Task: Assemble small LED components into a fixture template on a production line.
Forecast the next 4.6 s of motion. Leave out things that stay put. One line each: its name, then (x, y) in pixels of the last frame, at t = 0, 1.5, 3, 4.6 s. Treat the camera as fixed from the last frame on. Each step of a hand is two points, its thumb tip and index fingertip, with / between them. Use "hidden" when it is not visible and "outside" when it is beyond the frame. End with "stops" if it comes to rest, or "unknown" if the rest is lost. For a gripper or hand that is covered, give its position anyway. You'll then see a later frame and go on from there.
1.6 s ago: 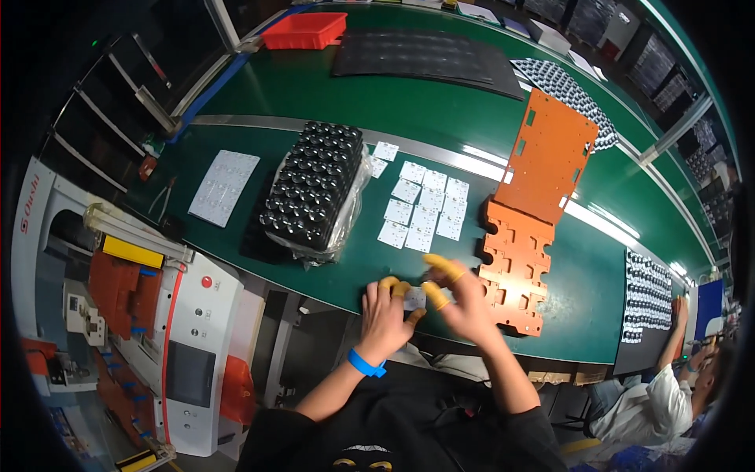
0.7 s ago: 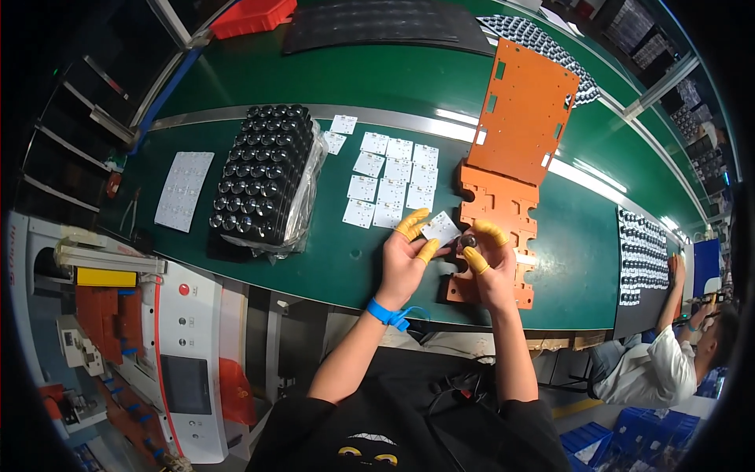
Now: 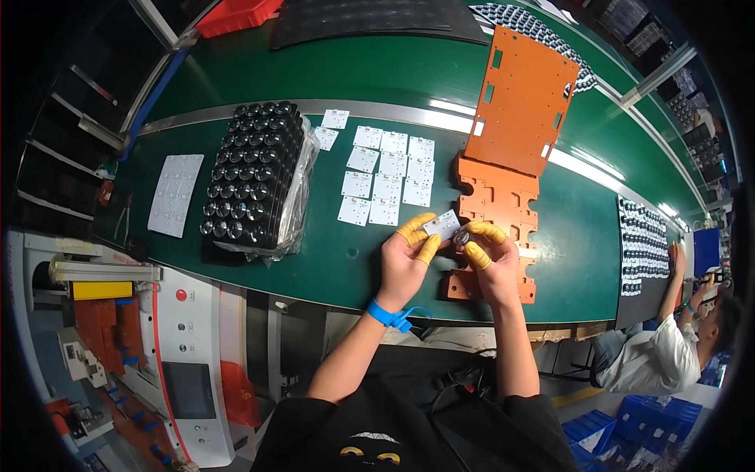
white square LED board: (442, 225) (450, 237) (471, 214) (472, 190)
white square LED board: (416, 192) (416, 192) (416, 192) (422, 250)
left hand: (436, 237)/(434, 216) (443, 247)/(447, 232) (464, 225)/(465, 222) (431, 285)/(423, 259)
right hand: (468, 245)/(469, 222) (456, 252)/(466, 239) (460, 247)/(479, 228) (478, 234)/(478, 225)

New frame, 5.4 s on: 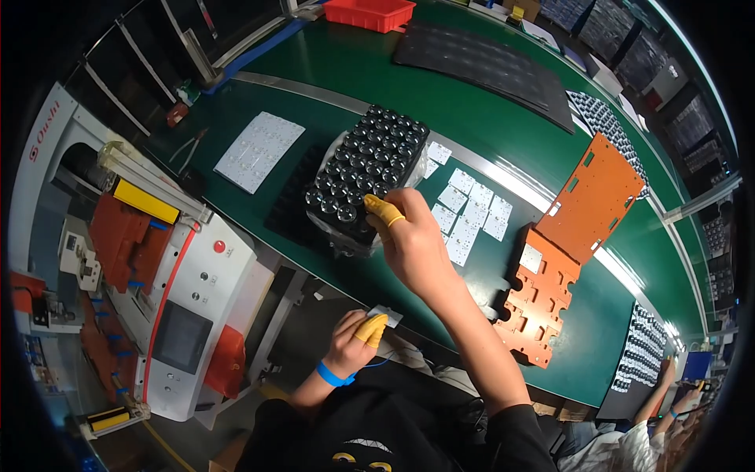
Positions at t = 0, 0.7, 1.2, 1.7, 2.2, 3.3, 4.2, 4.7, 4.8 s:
white square LED board: (386, 316) (462, 265) (462, 269) (468, 273) (455, 281) (568, 286) stops
white square LED board: (442, 217) (442, 217) (442, 217) (442, 217) (442, 217) (443, 238) (438, 261) (424, 256) (426, 256)
round black LED lens: (369, 206) (474, 280) (465, 281) (467, 282) (463, 288) hidden hidden hidden hidden
left hand: (379, 323)/(380, 317) (453, 273)/(457, 256) (452, 280)/(457, 263) (459, 288)/(461, 270) (460, 299)/(461, 280) (432, 274)/(435, 251) (426, 268)/(410, 248) (415, 262)/(407, 243) (416, 262)/(407, 241)
right hand: (377, 223)/(376, 205) (474, 291)/(485, 275) (464, 293)/(471, 279) (470, 290)/(474, 281) (493, 279)/(484, 284) (572, 287)/(569, 295) (442, 446)/(443, 431) (464, 300)/(461, 274) (460, 297)/(456, 273)

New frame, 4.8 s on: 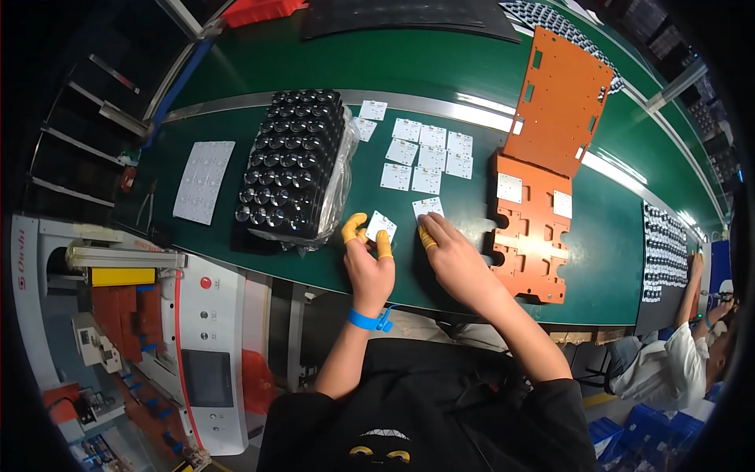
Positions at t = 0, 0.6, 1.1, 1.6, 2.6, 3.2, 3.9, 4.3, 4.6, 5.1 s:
white square LED board: (381, 228) hidden hidden (417, 218) (435, 223) (427, 222) (471, 313) (572, 236) (555, 237) (557, 237)
white square LED board: (396, 177) (396, 177) (396, 177) (396, 177) (396, 177) (396, 177) (396, 177) (396, 177) (396, 177) (374, 206)
round black LED lens: hidden hidden (309, 186) (436, 227) (440, 232) (432, 231) hidden hidden hidden hidden
left hand: (383, 233)/(366, 215) (388, 236)/(368, 219) (393, 240)/(380, 232) (410, 226)/(410, 211) (440, 239)/(437, 213) (433, 238)/(428, 214) (451, 298)/(473, 296) (408, 229)/(407, 196) (396, 221)/(381, 188) (383, 220)/(362, 201)
right hand: (442, 254)/(430, 230) (341, 208)/(330, 173) (328, 203)/(318, 180) (446, 235)/(444, 215) (446, 234)/(446, 225) (465, 227)/(452, 228) (482, 296)/(475, 303) (577, 237)/(576, 245) (559, 237)/(557, 245) (561, 236)/(558, 243)

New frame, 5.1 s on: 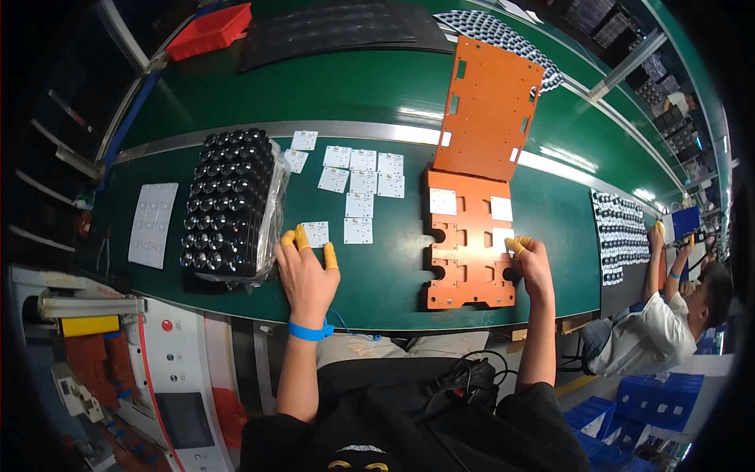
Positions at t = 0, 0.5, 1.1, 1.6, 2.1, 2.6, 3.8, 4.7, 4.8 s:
white square LED board: (314, 235) (323, 241) (324, 237) (325, 235) (322, 239) (347, 238) (366, 238) (414, 266) (418, 271)
round black LED lens: hidden hidden (249, 202) (374, 232) (378, 248) (369, 247) (378, 238) (405, 271) (409, 276)
left hand: (325, 247)/(303, 230) (330, 256)/(314, 237) (341, 247)/(320, 220) (336, 249)/(312, 234) (330, 252)/(309, 231) (349, 242)/(339, 226) (369, 251)/(363, 233) (396, 277)/(391, 264) (402, 283)/(398, 271)
right hand: (508, 240)/(507, 247) (392, 239)/(389, 222) (255, 214)/(246, 186) (375, 239)/(365, 217) (384, 254)/(379, 238) (379, 258)/(377, 238) (384, 249)/(386, 231) (410, 281)/(418, 268) (415, 286)/(424, 274)

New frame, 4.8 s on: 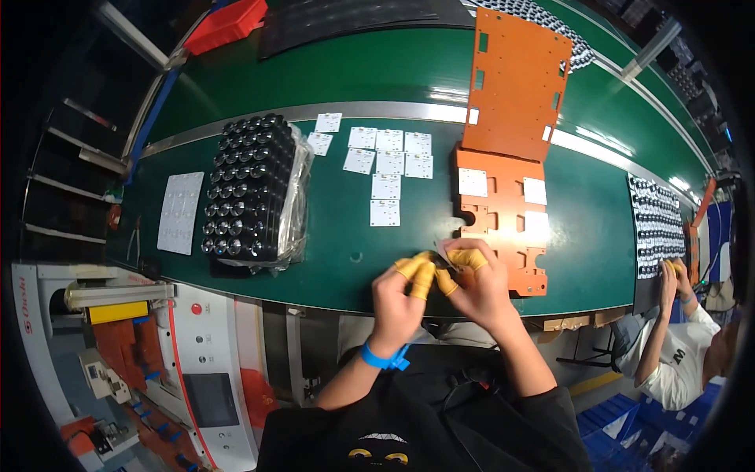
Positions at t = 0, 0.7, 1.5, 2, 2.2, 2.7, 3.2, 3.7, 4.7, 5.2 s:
white square LED board: (446, 256) (461, 237) (476, 217) stops
white square LED board: (385, 212) (385, 212) (388, 209) (357, 237) (353, 236) (349, 242) (354, 238) (360, 234) (394, 229) (392, 232)
left hand: (430, 268)/(426, 255) (464, 223)/(461, 226) (414, 239)/(405, 225) (372, 248)/(352, 228) (363, 245)/(334, 230) (360, 250)/(349, 234) (370, 252)/(357, 237) (365, 239)/(363, 223) (400, 248)/(389, 224) (402, 249)/(389, 225)
right hand: (443, 272)/(453, 260) (474, 262)/(480, 242) (478, 248)/(479, 233) (347, 468)/(330, 455) outside/(290, 471) (248, 374)/(244, 359) (268, 182)/(275, 164) (398, 237)/(395, 214) (406, 242)/(405, 227) (409, 245)/(406, 231)

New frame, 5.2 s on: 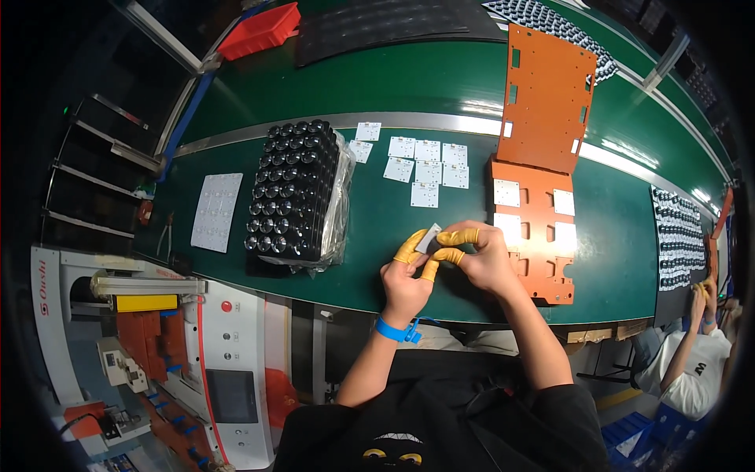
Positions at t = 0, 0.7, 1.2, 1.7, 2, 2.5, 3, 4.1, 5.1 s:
white square LED board: (428, 238) (427, 237) (426, 238) (480, 289) (506, 306) (496, 264) (499, 266) stops
round black LED lens: (434, 245) (434, 242) (431, 244) (474, 284) (499, 308) hidden hidden hidden hidden
left hand: (436, 256)/(425, 232) (424, 250)/(419, 231) (423, 253)/(416, 230) (474, 315)/(473, 298) (492, 320)/(490, 302) (493, 266)/(481, 272) (494, 268)/(479, 261) (490, 262)/(488, 260) (439, 232)/(425, 200)
right hand: (443, 252)/(441, 238) (441, 252)/(442, 237) (434, 252)/(442, 231) (478, 307)/(484, 293) (509, 325)/(508, 310) (552, 294)/(549, 289) (576, 274)/(578, 266) (522, 285)/(532, 268) (504, 279)/(507, 272)

